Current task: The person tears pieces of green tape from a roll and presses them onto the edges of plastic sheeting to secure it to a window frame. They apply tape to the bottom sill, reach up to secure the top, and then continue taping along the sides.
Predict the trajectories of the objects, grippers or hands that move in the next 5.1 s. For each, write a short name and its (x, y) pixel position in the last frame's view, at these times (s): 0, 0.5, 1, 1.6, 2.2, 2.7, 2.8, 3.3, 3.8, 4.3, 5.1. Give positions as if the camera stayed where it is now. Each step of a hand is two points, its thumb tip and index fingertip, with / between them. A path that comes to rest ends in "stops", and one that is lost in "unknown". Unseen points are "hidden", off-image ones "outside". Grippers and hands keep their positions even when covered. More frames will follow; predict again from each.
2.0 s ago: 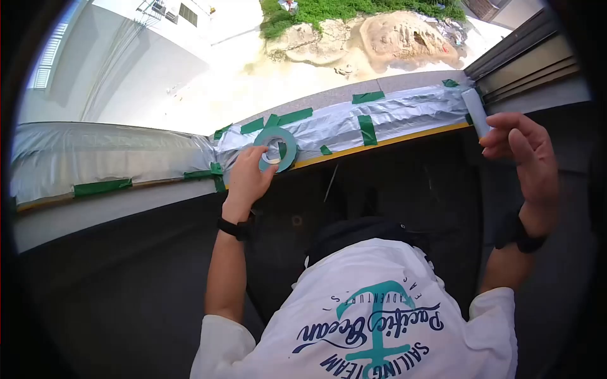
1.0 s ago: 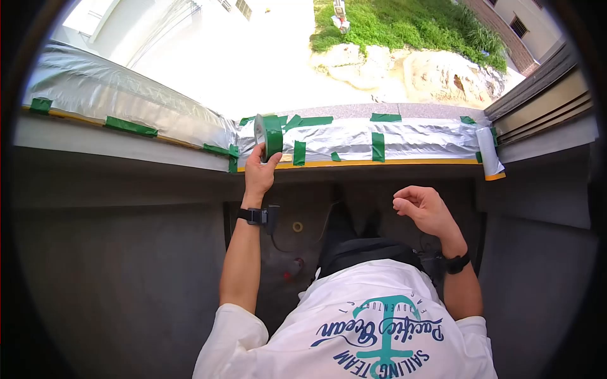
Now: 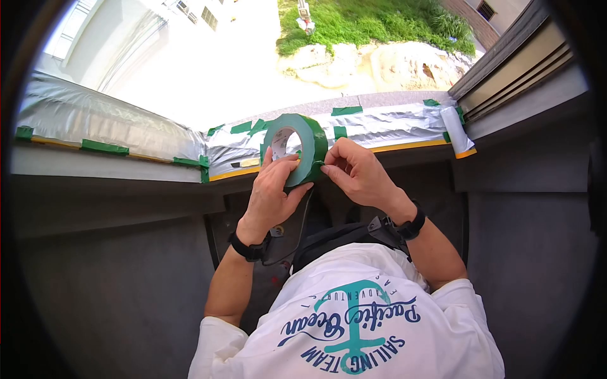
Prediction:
green tape roll: (295, 150) (308, 156) (320, 172) (296, 177) (339, 144) (349, 164) (345, 163) (345, 154) (344, 162) (344, 166) (344, 191)
strip of green tape: hidden hidden hidden (345, 158) hidden hidden hidden (363, 168) (366, 179) (361, 177) (354, 192)
left hand: (307, 184)/(302, 167) (321, 186)/(310, 168) (328, 186)/(326, 159) (316, 174)/(316, 169) (327, 142)/(326, 142) (340, 163)/(338, 158) (340, 167)/(340, 158) (341, 168)/(343, 147) (340, 180)/(345, 156) (345, 184)/(343, 163) (346, 185)/(342, 184)
right hand: (328, 170)/(333, 166) (337, 163)/(345, 152) (346, 154)/(352, 152) (370, 148)/(375, 149) (387, 142)/(388, 116) (353, 170)/(344, 139) (349, 173)/(343, 147) (354, 164)/(356, 152) (353, 170)/(359, 162) (349, 168)/(361, 169) (354, 186)/(354, 182)

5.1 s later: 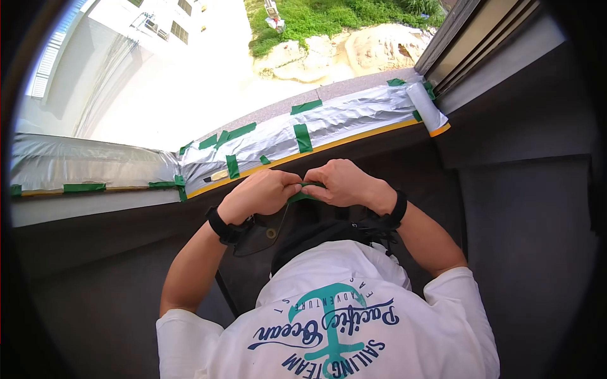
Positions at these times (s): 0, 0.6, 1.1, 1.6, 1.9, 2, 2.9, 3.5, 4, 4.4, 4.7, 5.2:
green tape roll: (296, 196) (289, 205) (231, 173) (241, 156) stops
strip of green tape: (309, 194) (303, 200) (376, 175) (401, 183) (392, 167) (387, 162) (321, 149) (201, 199) (260, 155) (180, 180) hidden hidden
left hand: (298, 188)/(298, 188) (298, 188)/(300, 194) (234, 185)/(223, 161) (259, 163)/(244, 145) (263, 166)/(240, 149) (268, 169)/(243, 149) (317, 196)/(325, 200) (182, 273)/(208, 196) (261, 210)/(270, 192) (151, 137)/(218, 116) unknown
right hand: (307, 188)/(309, 183) (308, 192)/(320, 195) (369, 159)/(367, 153) (400, 163)/(397, 155) (401, 138)/(386, 135) (396, 134)/(379, 132) (346, 129)/(325, 104) (380, 25)/outside (292, 89)/(271, 93) outside unknown

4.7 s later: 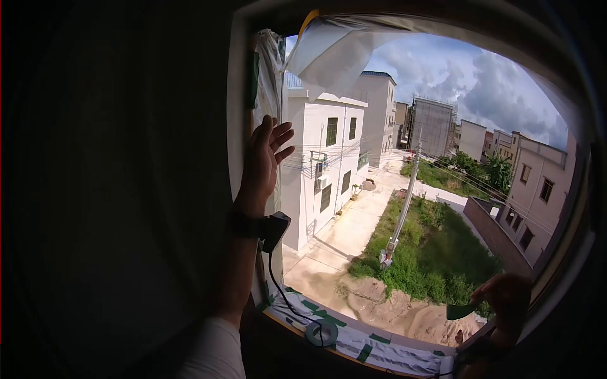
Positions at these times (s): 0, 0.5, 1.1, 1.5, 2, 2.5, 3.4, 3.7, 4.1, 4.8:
strip of green tape: (461, 310) (442, 276) (400, 188) (368, 166) (337, 143) (301, 118) (321, 110) (303, 88) (287, 81) (260, 90)
translucent plastic sheeting with yellow tape edge: (327, 55) (323, 52) (312, 58) (307, 52) (301, 47) (301, 46) (304, 40) (289, 40) (320, 27) (302, 44)
left hand: (266, 117)/(278, 120) (297, 51)/(303, 54) (284, 68)/(289, 67) (273, 51)/(275, 53) (267, 41)/(271, 41) (268, 37)/(271, 35) (269, 29)/(267, 36) (267, 36)/(265, 41) (271, 43)/(269, 47) (273, 57)/(273, 53)
right hand: (484, 291)/(485, 288) (447, 241)/(453, 243) (404, 153)/(407, 155) (362, 137)/(368, 135) (322, 113)/(338, 116) (278, 82)/(297, 88) (293, 74)/(314, 78) (282, 51)/(304, 55) (267, 52)/(275, 37) (279, 59)/(273, 68)

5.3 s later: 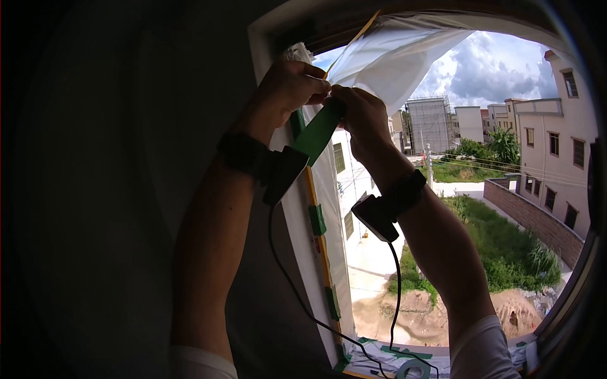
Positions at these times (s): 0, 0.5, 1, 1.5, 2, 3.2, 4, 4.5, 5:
strip of green tape: (320, 131) (323, 137) (316, 119) (329, 178) (383, 100) (377, 35) (408, 49) (486, 112) (495, 163)
translucent plastic sheeting with yellow tape edge: (377, 59) (380, 61) (365, 56) (361, 54) (343, 54) (343, 51) (353, 49) (367, 45) (364, 49)
left hand: (332, 85)/(326, 79) (325, 87)/(321, 80) (302, 58)/(302, 54) (292, 38)/(291, 38) (286, 44)/(284, 44) (282, 41)/(281, 39) (291, 48)/(290, 48) (309, 45)/(311, 25) (346, 63)/(322, 73)
right hand: (338, 89)/(328, 93) (340, 94)/(335, 101) (322, 82)/(316, 90) (307, 142)/(312, 145) (357, 53)/(367, 67) (366, 2)/(366, 2) (406, 3)/(396, 8) (480, 64)/(469, 73) (500, 115)/(495, 117)

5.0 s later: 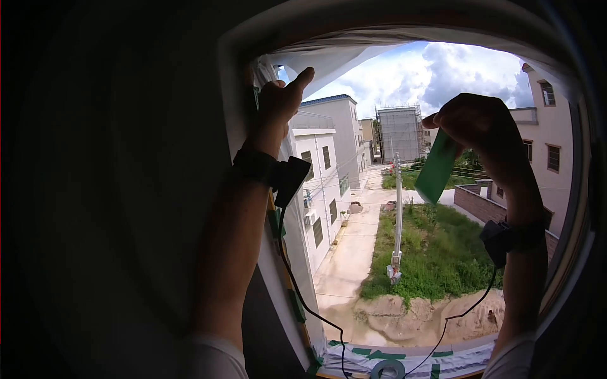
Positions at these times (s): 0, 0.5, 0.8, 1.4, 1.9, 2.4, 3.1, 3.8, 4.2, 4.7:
strip of green tape: (436, 168) (430, 184) (404, 174) (418, 167) (405, 126) (387, 141) (403, 130) (349, 83) (318, 90) (320, 31)
translucent plastic sheeting with yellow tape edge: (321, 64) (326, 63) (329, 49) (321, 54) (315, 45) (312, 46) (323, 47) (304, 51) stops
left hand: (306, 77)/(284, 85) (303, 67)/(306, 76) (307, 69)/(301, 70) (295, 77)/(291, 69) (301, 54)/(303, 51) (262, 45)/(284, 46) (250, 54)/(282, 49) (275, 79)/(308, 85) (318, 99)/(324, 91) (327, 46)/(324, 42)
right hand: (442, 123)/(439, 125) (424, 146)/(422, 143) (395, 135)/(394, 136) (417, 135)/(413, 136) (417, 90)/(403, 93) (391, 94)/(385, 103) (404, 80)/(397, 91) (341, 42)/(335, 40) (293, 61)/(293, 58) (299, 1)/(295, 2)

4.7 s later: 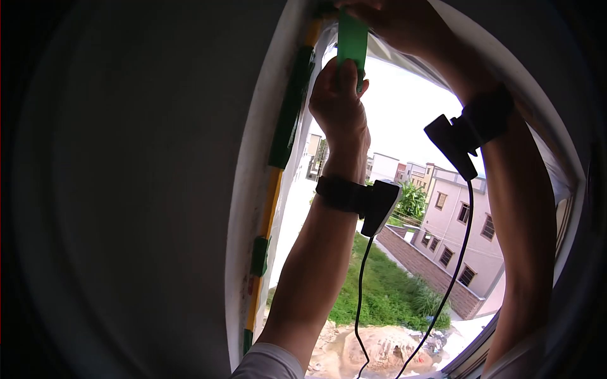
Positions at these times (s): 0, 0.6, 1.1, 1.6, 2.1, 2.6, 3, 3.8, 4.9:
strip of green tape: (352, 45) (350, 31) (352, 27) (364, 49) (363, 53) (340, 38) (334, 36) (327, 36) hidden
left hand: (349, 61)/(345, 56) (343, 51)/(344, 46) (348, 48)/(340, 41) (363, 71)/(352, 60) (362, 68)/(359, 65) (339, 55)/(336, 53) (343, 61)/(343, 55) (344, 90)/(343, 79) (355, 340)/(359, 343)
right hand: (354, 7)/(347, 6) outside outside (366, 23)/(364, 14) (367, 28)/(362, 14) (352, 25)/(346, 5) (348, 29)/(337, 4) (355, 46)/(335, 13) (439, 325)/(436, 321)

